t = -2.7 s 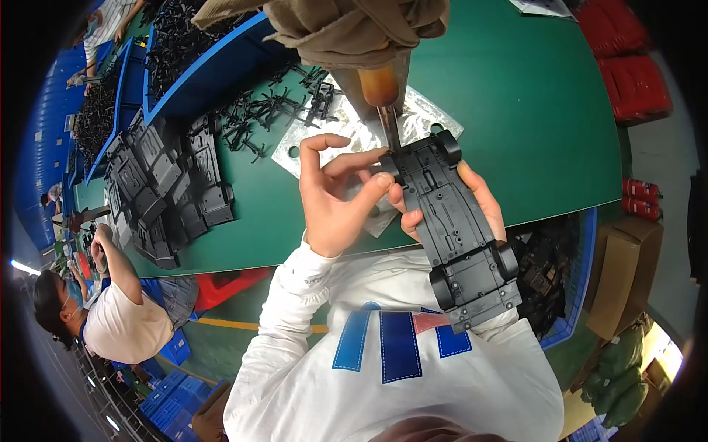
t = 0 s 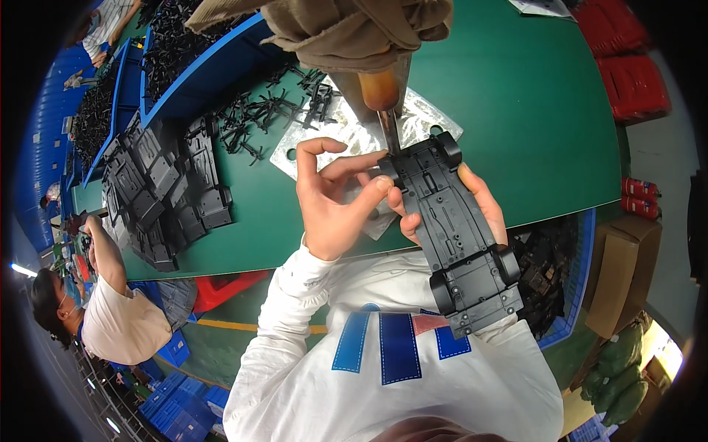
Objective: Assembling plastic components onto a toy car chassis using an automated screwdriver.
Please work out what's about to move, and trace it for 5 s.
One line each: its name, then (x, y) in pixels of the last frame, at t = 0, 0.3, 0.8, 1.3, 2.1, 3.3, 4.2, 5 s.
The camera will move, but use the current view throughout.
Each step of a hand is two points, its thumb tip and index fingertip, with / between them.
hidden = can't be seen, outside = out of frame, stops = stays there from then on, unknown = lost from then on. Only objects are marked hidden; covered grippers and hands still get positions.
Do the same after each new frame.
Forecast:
black plastic toy car chassis: (451, 228) (452, 227) (445, 221) (419, 222) (410, 213) stops
left hand: (384, 182)/(340, 149) (386, 181)/(340, 149) (381, 182)/(343, 149) (360, 185)/(309, 140) (349, 174)/(319, 136) (341, 171)/(309, 140) stops
right hand: (459, 161)/(404, 160) (459, 161)/(404, 160) (452, 164)/(396, 166) (438, 176)/(379, 183) (433, 168)/(371, 177) (424, 168)/(367, 171) (423, 168)/(365, 173) unknown

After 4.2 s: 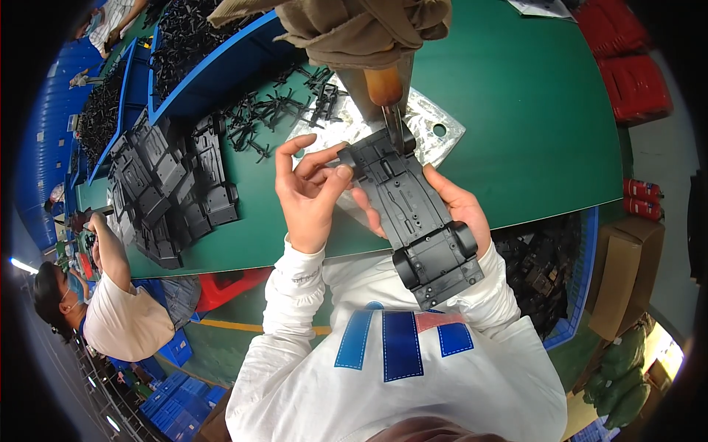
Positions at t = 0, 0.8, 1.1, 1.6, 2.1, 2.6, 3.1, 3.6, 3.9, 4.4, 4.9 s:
black plastic toy car chassis: (410, 210) (410, 210) (410, 209) (410, 210) (419, 204) (436, 204) (441, 198) stops
left hand: (346, 168)/(313, 139) (345, 169)/(313, 140) (345, 169)/(313, 140) (345, 169)/(312, 140) (359, 174)/(335, 137) (380, 167)/(339, 123) (379, 157)/(340, 126) stops

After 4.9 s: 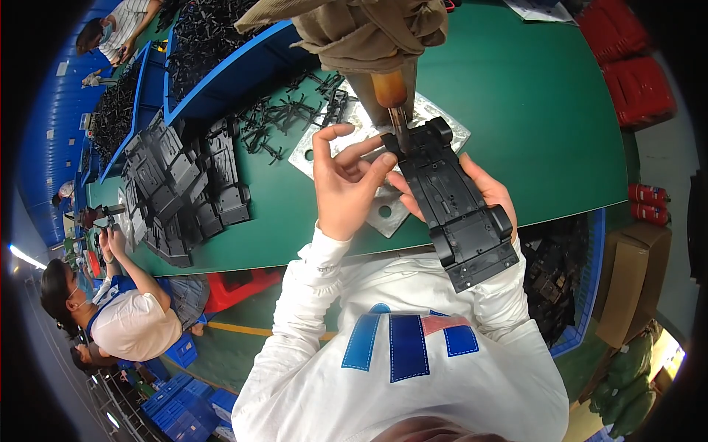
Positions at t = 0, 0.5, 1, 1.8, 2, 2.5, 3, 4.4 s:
black plastic toy car chassis: (448, 198) (447, 198) (448, 198) hidden hidden (448, 198) (440, 238) (401, 262)

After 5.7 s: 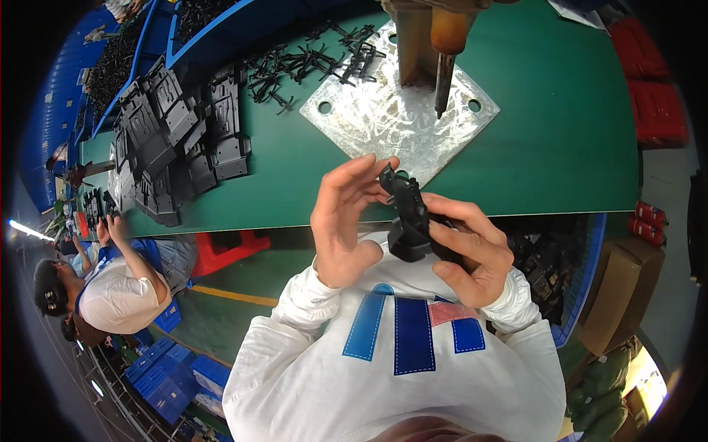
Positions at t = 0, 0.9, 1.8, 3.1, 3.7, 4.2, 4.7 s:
black plastic toy car chassis: (423, 225) (450, 213) (443, 179) stops
left hand: (373, 238)/(365, 155) (388, 196)/(382, 152) (384, 137)/(375, 109) unknown
right hand: (436, 262)/(424, 225) (465, 173)/(419, 176) (463, 138)/(414, 129) stops

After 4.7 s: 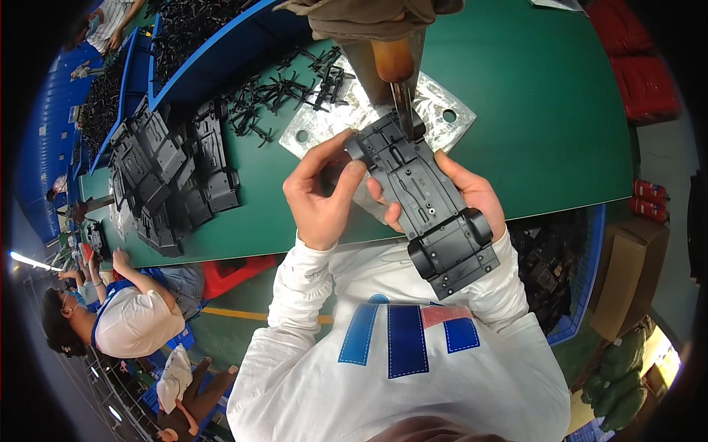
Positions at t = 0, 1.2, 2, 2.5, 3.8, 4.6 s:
black plastic toy car chassis: (423, 198) (420, 198) (436, 199) (447, 204) (451, 208) (456, 257)
right hand: (438, 153)/(384, 153) (436, 151)/(383, 157) (455, 155)/(403, 160) (470, 165)/(418, 165) (475, 171)/(424, 167) (498, 264)/(455, 248)

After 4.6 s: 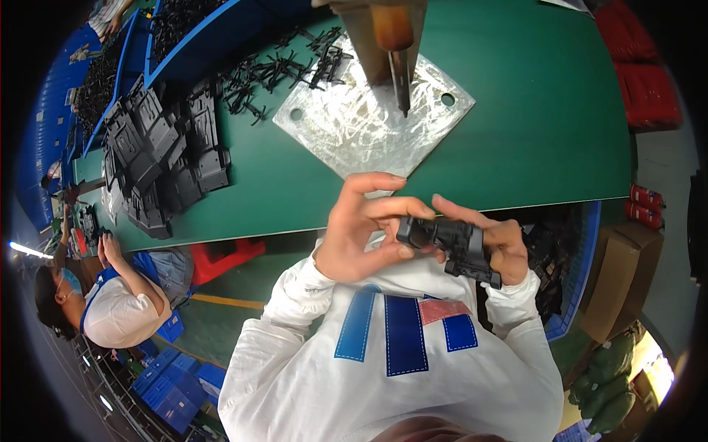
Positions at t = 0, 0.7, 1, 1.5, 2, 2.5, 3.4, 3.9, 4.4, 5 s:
black plastic toy car chassis: (451, 242) (438, 282) (431, 280) (430, 287) (440, 298) (449, 226) (450, 193) stops
left hand: (409, 248)/(394, 173) (387, 263)/(384, 205) (389, 270)/(399, 248) (391, 293)/(404, 262) (389, 307)/(401, 280) (399, 205)/(402, 175) (398, 138)/(408, 139) (395, 133)/(404, 134) stops
right hand: (495, 250)/(450, 233) (470, 316)/(448, 292) (471, 313)/(445, 289) (487, 301)/(458, 283) (486, 314)/(458, 304) (485, 199)/(424, 190) (477, 154)/(425, 148) (481, 152)/(427, 145) stops

